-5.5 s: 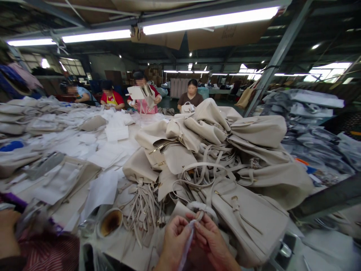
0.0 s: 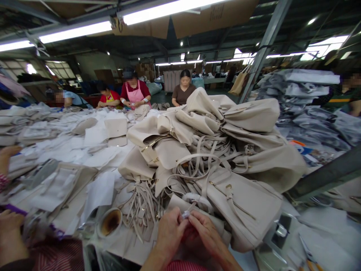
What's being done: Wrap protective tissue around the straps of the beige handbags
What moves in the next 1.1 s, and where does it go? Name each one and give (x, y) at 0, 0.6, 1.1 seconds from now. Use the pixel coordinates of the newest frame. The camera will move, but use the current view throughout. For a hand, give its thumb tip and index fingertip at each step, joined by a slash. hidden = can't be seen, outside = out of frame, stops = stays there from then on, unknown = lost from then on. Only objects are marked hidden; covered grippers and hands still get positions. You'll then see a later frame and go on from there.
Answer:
white tissue sheet: (186, 216) (185, 224) (182, 250)
left hand: (185, 221)/(181, 227) (191, 227)/(180, 235) (189, 221)/(184, 232)
right hand: (187, 214)/(186, 225) (188, 210)/(194, 227) (188, 212)/(194, 226)

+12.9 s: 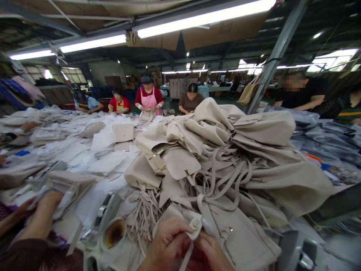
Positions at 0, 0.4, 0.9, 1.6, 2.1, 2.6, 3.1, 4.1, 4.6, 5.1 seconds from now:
beige handbag: (183, 233) (183, 239) (183, 239) (182, 237) (182, 237) (181, 237) (180, 236) (188, 239) (183, 239) (176, 228)
beige strap with tag: (193, 232) (193, 235) (191, 231) (193, 230) (192, 230) (194, 230) (195, 228) (201, 226) (207, 231) (205, 226)
left hand: (189, 233)/(195, 237) (190, 237)/(188, 236) (187, 243)/(185, 238) (193, 243)/(187, 237) (198, 242)/(194, 235) (196, 244)/(190, 232) (188, 239)/(195, 243) (202, 237)/(198, 236) (213, 235)/(208, 230) (213, 233)/(204, 237)

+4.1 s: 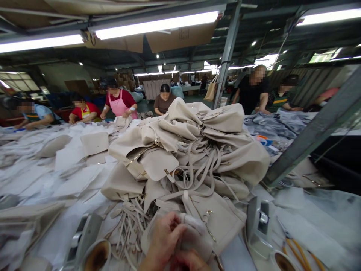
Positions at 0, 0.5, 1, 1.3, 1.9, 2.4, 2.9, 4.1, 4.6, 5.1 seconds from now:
beige handbag: (178, 237) (177, 238) (177, 227) (183, 226) (183, 229) (184, 234) (180, 234) (158, 238) (162, 244) (163, 241)
white tissue sheet: hidden (235, 256) (235, 256) (235, 256) (235, 256) (235, 256) (233, 253) (186, 238) (180, 254) (183, 246)
beige strap with tag: (182, 220) (186, 223) (184, 219) (182, 209) (183, 211) (182, 212) (182, 213) (176, 225) (171, 226) (177, 235)
left hand: (183, 230)/(180, 231) (191, 225)/(188, 222) (190, 223)/(186, 229) (189, 213)/(186, 217) (189, 212)/(187, 214) (188, 212)/(187, 216) (188, 213)/(187, 216) (182, 241)/(182, 226) (167, 240)/(173, 228) (176, 243)/(174, 244)

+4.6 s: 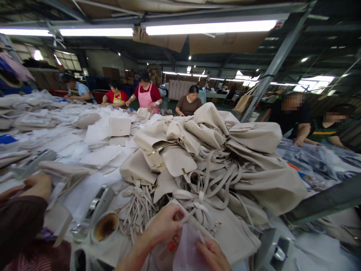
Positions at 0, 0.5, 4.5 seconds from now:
beige handbag: (175, 233) (173, 231) (171, 225)
white tissue sheet: (188, 248) (192, 243) (194, 229)
beige strap with tag: (185, 220) (189, 231) (195, 214)
left hand: (180, 231)/(187, 223) (187, 237)/(185, 237) (200, 216)/(193, 218)
right hand: (194, 239)/(187, 245) (196, 230)/(187, 233) unknown

